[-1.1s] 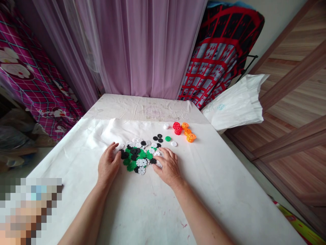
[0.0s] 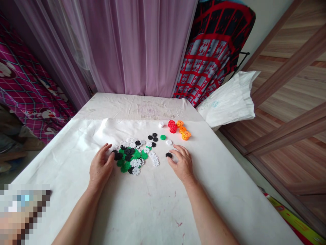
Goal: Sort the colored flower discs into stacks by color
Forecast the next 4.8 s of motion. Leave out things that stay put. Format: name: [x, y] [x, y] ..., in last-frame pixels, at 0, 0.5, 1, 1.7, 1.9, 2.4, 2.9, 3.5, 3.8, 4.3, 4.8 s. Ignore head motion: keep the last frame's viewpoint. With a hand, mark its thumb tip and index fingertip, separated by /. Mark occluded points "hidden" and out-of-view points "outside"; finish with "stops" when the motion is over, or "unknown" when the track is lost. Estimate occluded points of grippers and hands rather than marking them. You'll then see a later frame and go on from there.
white flower disc: [156, 162] [155, 163] [172, 140] [169, 142] [168, 142] [167, 143] [167, 143] hidden hidden hidden hidden
white flower disc: hidden hidden [153, 158] [153, 158] [153, 158] [153, 158] [154, 157] [169, 142] [169, 142] [167, 143] [166, 144]
right hand: [168, 157]/[168, 153] [155, 165]/[157, 163] [171, 141]/[172, 140] [168, 144]/[169, 142] [168, 145]/[168, 142] [160, 152]/[159, 153] [152, 159]/[154, 156] [168, 143]/[168, 141] [167, 144]/[167, 141] stops

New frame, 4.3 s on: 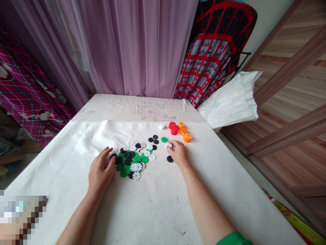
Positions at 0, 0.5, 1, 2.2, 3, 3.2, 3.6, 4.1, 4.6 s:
white flower disc: [152, 157] [152, 157] [153, 157] [167, 145] [167, 147] [167, 146] hidden hidden hidden
white flower disc: [149, 147] [149, 147] [149, 147] [149, 147] [149, 147] [149, 147] [149, 147] [163, 140] [168, 146]
right hand: [168, 147]/[168, 145] [167, 148]/[167, 145] [152, 160]/[153, 158] [169, 150]/[165, 143] [166, 149]/[163, 144] [166, 149]/[163, 144] [157, 147]/[153, 145] [162, 143]/[160, 140] [169, 147]/[167, 144]

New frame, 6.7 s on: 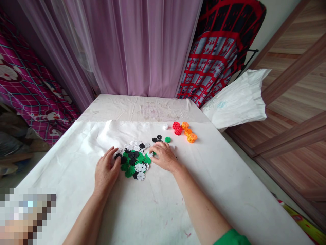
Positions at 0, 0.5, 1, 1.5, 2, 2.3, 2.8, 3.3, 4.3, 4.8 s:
white flower disc: [151, 154] [173, 145] [172, 146] [172, 146] [171, 146] [171, 147] hidden hidden hidden hidden
white flower disc: [147, 145] [147, 145] [147, 145] [147, 145] [166, 143] [178, 143] [173, 145] [172, 145] stops
left hand: [118, 157]/[118, 150] [118, 157]/[118, 150] [118, 156]/[118, 150] [118, 157]/[119, 150] [118, 157]/[119, 150] [118, 157]/[119, 150] [118, 157]/[119, 151] [118, 157]/[119, 150] [145, 154]/[139, 143] [135, 164]/[137, 153]
right hand: [152, 156]/[149, 154] [175, 145]/[173, 143] [173, 147]/[171, 146] [155, 146]/[151, 145] [156, 143]/[154, 141] [176, 144]/[175, 142] [173, 147]/[171, 144] [172, 148]/[171, 144] [171, 147]/[167, 148] [150, 179]/[149, 178]

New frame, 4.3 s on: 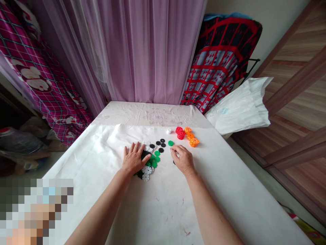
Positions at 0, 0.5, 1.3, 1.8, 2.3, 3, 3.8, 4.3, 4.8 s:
white flower disc: hidden [152, 179] [177, 147] [175, 148] [175, 148] [173, 150] hidden hidden hidden
white flower disc: hidden [147, 182] [147, 182] [147, 182] [147, 182] [148, 180] [174, 152] stops
left hand: [149, 155]/[144, 145] [140, 164]/[142, 154] [135, 158]/[134, 152] stops
right hand: [173, 150]/[170, 151] [153, 178]/[152, 177] [176, 146]/[174, 143] [174, 149]/[172, 142] [175, 149]/[173, 142] [148, 182]/[145, 178] [171, 156]/[172, 150] [177, 146]/[179, 139] [174, 149]/[175, 141]

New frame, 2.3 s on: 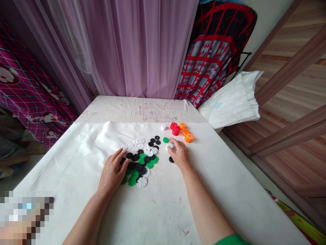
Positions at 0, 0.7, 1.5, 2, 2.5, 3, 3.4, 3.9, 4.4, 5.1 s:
white flower disc: [142, 182] [143, 181] [170, 150] [169, 147] [169, 147] [169, 147] hidden hidden hidden hidden
white flower disc: hidden hidden hidden [159, 157] [159, 157] [159, 157] [161, 157] [177, 143] [170, 145] hidden
right hand: [170, 146]/[169, 139] [143, 183]/[140, 179] [167, 155]/[167, 147] [172, 144]/[175, 136] [169, 146]/[170, 138] [170, 147]/[169, 139] [161, 159]/[159, 157] [175, 145]/[172, 141] [171, 147]/[168, 143] [169, 150]/[170, 139]

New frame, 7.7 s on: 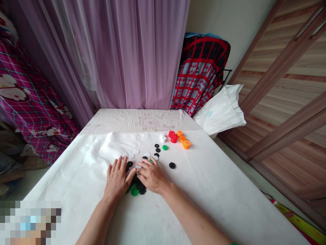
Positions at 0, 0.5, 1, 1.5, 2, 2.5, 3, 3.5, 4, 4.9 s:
white flower disc: hidden hidden [157, 159] [157, 159] [166, 155] [167, 155] [167, 156] hidden hidden hidden
white flower disc: hidden hidden hidden hidden [156, 159] [157, 159] [172, 152] [168, 155] stops
left hand: [132, 169]/[126, 157] [152, 170]/[150, 158] [129, 176]/[131, 167] [143, 179]/[143, 167] [116, 161]/[118, 157] [104, 157]/[104, 154] [108, 159]/[106, 156] stops
right hand: [138, 174]/[134, 173] [162, 175]/[159, 176] [160, 177]/[155, 177] [156, 177]/[152, 176] [167, 153]/[166, 154] [158, 161]/[156, 160] [171, 153]/[169, 150] [169, 157]/[166, 155] [163, 156]/[160, 155] [169, 152]/[168, 148]

